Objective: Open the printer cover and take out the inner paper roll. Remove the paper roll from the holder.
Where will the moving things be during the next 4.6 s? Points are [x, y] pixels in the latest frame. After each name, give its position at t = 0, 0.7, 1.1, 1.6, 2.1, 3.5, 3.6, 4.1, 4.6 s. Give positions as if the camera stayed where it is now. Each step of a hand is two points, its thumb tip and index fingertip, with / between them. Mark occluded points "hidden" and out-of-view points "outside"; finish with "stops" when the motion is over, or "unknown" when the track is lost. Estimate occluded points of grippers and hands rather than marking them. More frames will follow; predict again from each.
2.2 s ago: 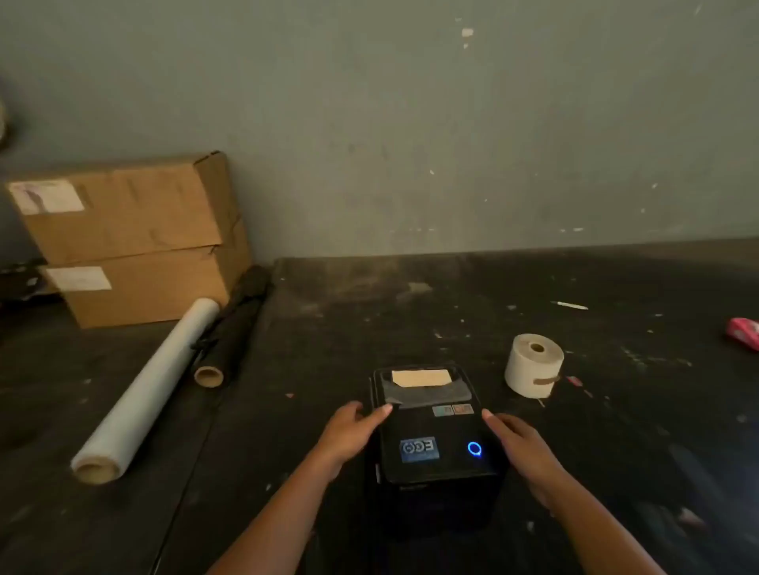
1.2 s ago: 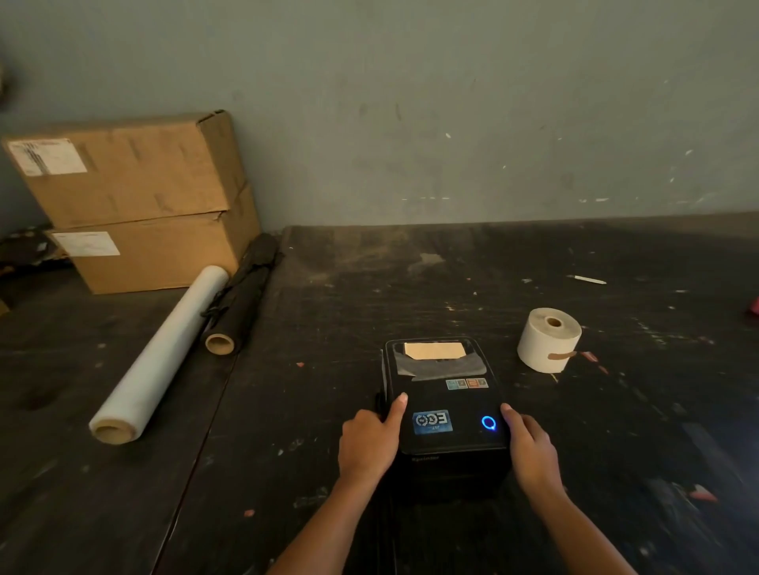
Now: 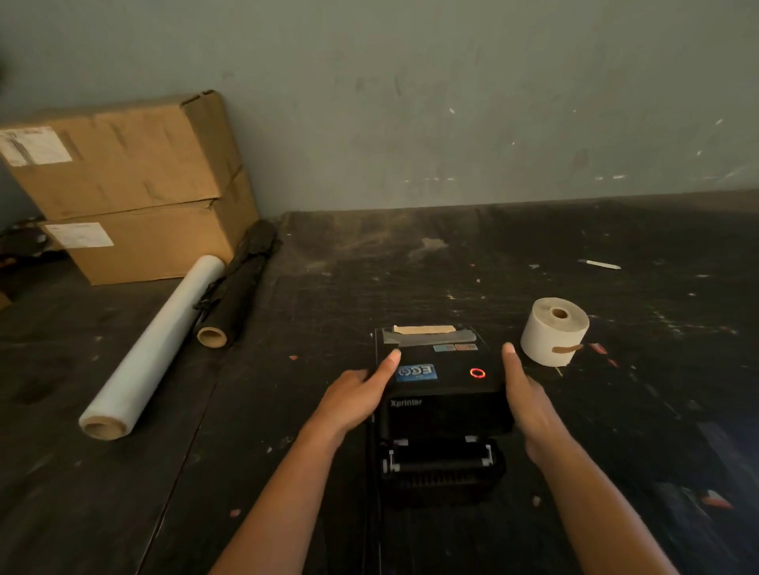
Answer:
black label printer cover: [441, 379] [424, 294] stops
empty brown cardboard core: hidden [432, 377] [432, 377] [431, 380] [439, 352] [649, 426] [654, 433] [652, 427] [618, 428]
black roll holder spindle: hidden hidden hidden [460, 376] [471, 344] [694, 425] [699, 432] [686, 422] [673, 420]
black holder end disc: hidden hidden hidden [395, 383] [399, 346] [550, 428] [538, 444] hidden hidden
left hand: [400, 345]/[392, 373] [393, 250]/[383, 266] [375, 247]/[381, 264] [405, 381]/[394, 361] [403, 343]/[410, 354] [558, 434]/[545, 431] [547, 450]/[528, 440] [597, 413]/[596, 417] [595, 434]/[579, 422]
right hand: [503, 343]/[499, 368] [473, 265]/[468, 271] [479, 271]/[473, 274] [454, 387]/[459, 362] [466, 351]/[468, 326] [704, 417]/[683, 409] [708, 424]/[686, 417] [689, 413]/[670, 408] [708, 411]/[693, 409]

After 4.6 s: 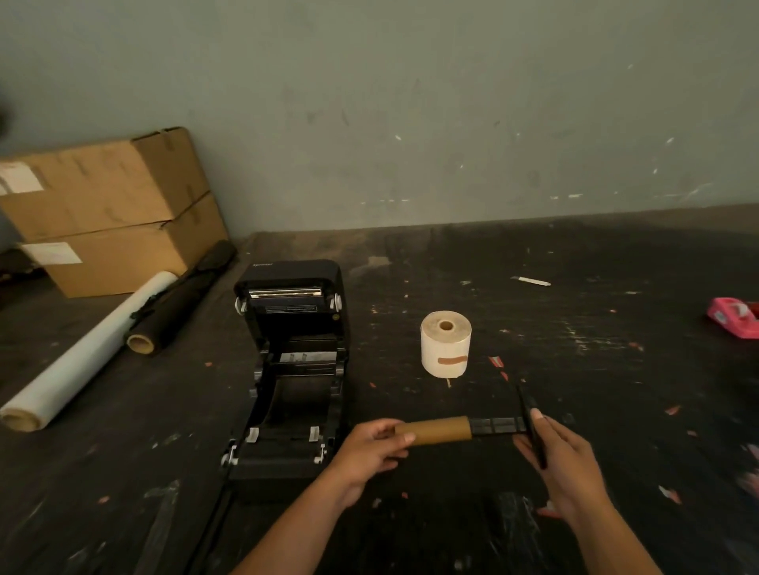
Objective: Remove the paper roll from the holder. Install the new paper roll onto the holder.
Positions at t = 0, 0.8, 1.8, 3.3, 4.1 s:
empty brown cardboard core: [434, 430] [430, 458] hidden [431, 462] [431, 462]
black roll holder spindle: [500, 426] [479, 482] hidden hidden hidden
white label paper roll: [445, 344] [445, 344] [445, 344] [428, 387] [425, 388]
brown tape strip: [453, 360] [453, 360] hidden [434, 370] [433, 361]
left hand: [415, 435]/[413, 425] [418, 471]/[411, 450] [420, 352]/[405, 342] [426, 357]/[406, 374] [426, 358]/[408, 374]
right hand: [531, 417]/[520, 416] [514, 456]/[509, 466] [444, 350]/[451, 321] [447, 366]/[456, 350] [442, 370]/[437, 363]

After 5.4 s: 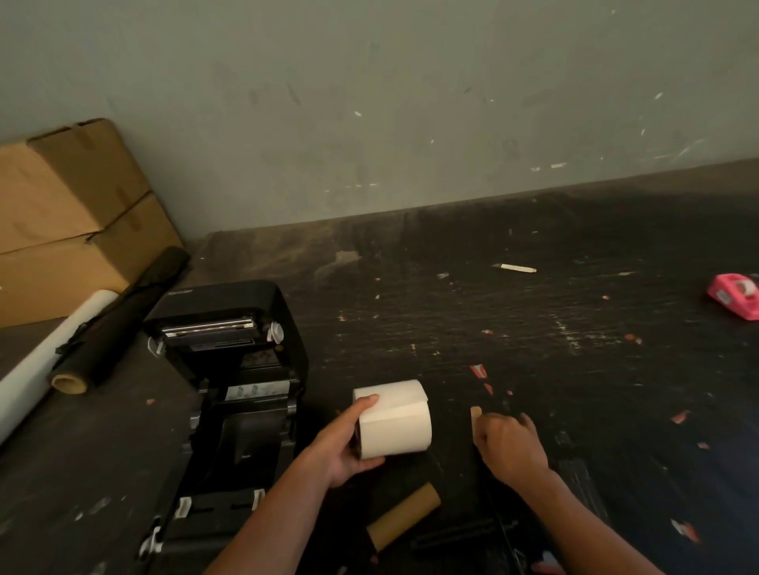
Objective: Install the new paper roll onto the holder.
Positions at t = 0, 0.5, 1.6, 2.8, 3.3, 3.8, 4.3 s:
black roll holder spindle: [465, 533] [465, 533] [465, 533] [461, 534] [513, 453] [468, 409] [455, 424]
white label paper roll: [393, 418] [402, 424] [379, 421] [387, 468] [372, 461] [373, 454] [368, 471]
brown tape strip: [476, 418] hidden [477, 435] stops
left hand: [384, 402]/[370, 407] [397, 412]/[379, 410] [339, 425]/[359, 386] [366, 462]/[368, 442] [340, 468]/[353, 435] [339, 468]/[351, 426] [335, 486]/[348, 438]
right hand: [475, 430]/[473, 430] [449, 394]/[450, 403] [412, 374]/[407, 379] [479, 520]/[505, 501] [525, 441]/[539, 415] [496, 382]/[507, 349] [477, 391]/[485, 369]

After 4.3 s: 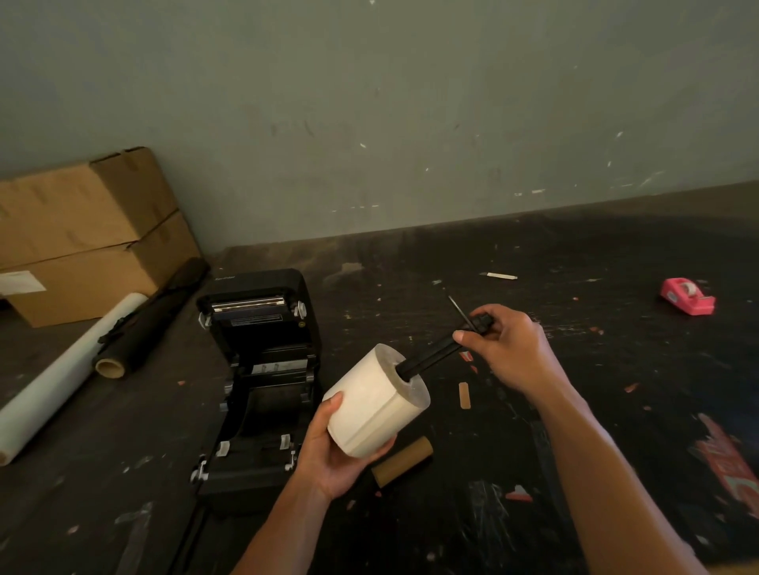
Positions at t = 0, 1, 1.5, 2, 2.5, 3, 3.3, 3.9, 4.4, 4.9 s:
black roll holder spindle: [439, 350] [426, 404] [403, 346] [400, 371] [390, 374] [387, 366] [375, 359] [399, 335] [418, 315] [370, 317]
black holder end disc: hidden hidden hidden [365, 482] [363, 479] [365, 385] [367, 367] [370, 348] [345, 349] [294, 364]
white label paper roll: [376, 401] [404, 415] [459, 359] [446, 385] [432, 383] [431, 374] [420, 364] [411, 349] [385, 334] [335, 346]
left hand: [353, 399]/[359, 386] [390, 407]/[403, 392] [377, 379]/[372, 368] [369, 469]/[362, 432] [359, 457]/[353, 441] [357, 370]/[361, 358] [368, 348]/[367, 333] [365, 336]/[370, 324] [352, 341]/[362, 333] [287, 346]/[305, 346]
right hand: [455, 333]/[461, 319] [402, 399]/[437, 376] [471, 348]/[485, 346] [460, 370]/[467, 372] [446, 366]/[452, 368] [445, 356]/[447, 358] [433, 347]/[434, 347] [421, 333]/[432, 332] [387, 320]/[418, 294] [335, 335]/[363, 304]

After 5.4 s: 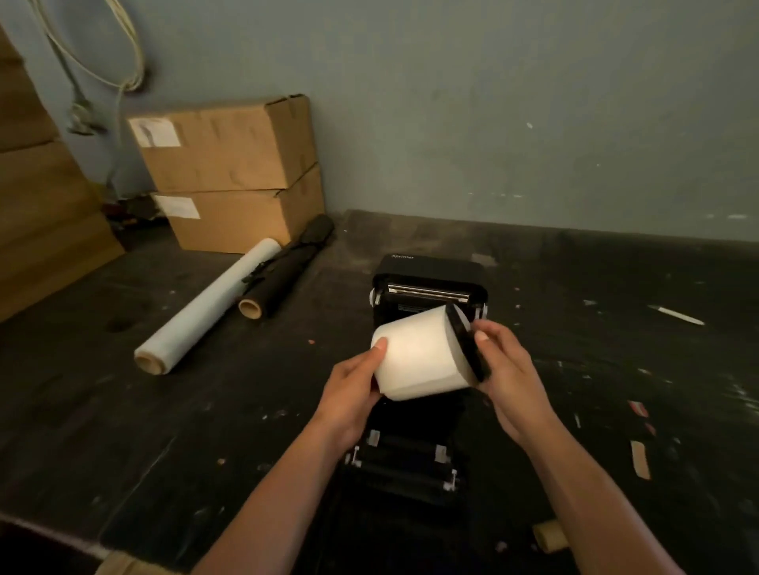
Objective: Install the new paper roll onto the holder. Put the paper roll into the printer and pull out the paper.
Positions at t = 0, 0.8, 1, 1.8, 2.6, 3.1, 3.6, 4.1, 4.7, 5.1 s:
black roll holder spindle: [467, 343] [451, 344] [446, 347] [452, 382] [454, 389] [455, 393] hidden hidden hidden hidden
white label paper roll: [423, 352] [408, 345] [406, 347] [414, 377] [412, 389] [416, 392] [416, 397] stops
left hand: [387, 342]/[397, 350] [374, 335]/[390, 335] [374, 339]/[389, 337] [393, 364]/[398, 354] [390, 383]/[391, 363] [396, 386]/[398, 372] [395, 397]/[393, 374] [394, 410]/[382, 405] [398, 409]/[390, 412] [388, 416]/[386, 422]
right hand: [477, 331]/[467, 320] [457, 338]/[452, 341] [452, 344]/[447, 347] [455, 388]/[456, 373] [455, 397]/[461, 362] [458, 396]/[459, 366] [457, 400]/[457, 390] [430, 420]/[442, 428] [434, 425]/[444, 429] [437, 430]/[438, 440]

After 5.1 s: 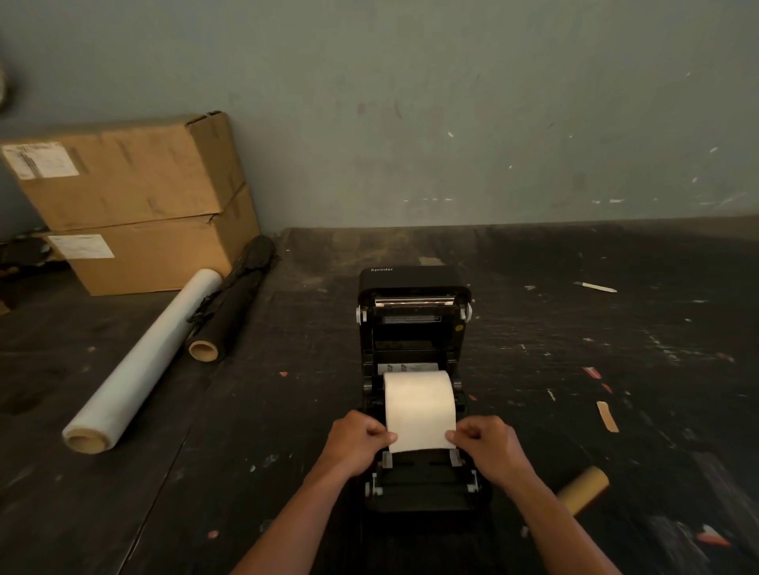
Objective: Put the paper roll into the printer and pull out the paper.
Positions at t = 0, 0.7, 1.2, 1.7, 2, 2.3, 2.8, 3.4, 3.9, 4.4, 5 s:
left hand: [395, 433]/[393, 438] [394, 440]/[392, 448] [398, 445]/[390, 450] [396, 441]/[390, 442] [392, 442]/[387, 444] [398, 442]/[389, 441] [392, 441]/[387, 438] [390, 444]/[381, 446] [395, 442]/[388, 448] [393, 445]/[375, 447] [393, 445]/[380, 443]
right hand: [446, 434]/[450, 443] [445, 439]/[452, 452] [448, 438]/[450, 450] [445, 439]/[451, 450] [445, 438]/[448, 448] [445, 438]/[451, 451] [445, 438]/[450, 449] [445, 440]/[452, 452] [446, 440]/[451, 451] [427, 464]/[422, 448] [427, 458]/[421, 455]

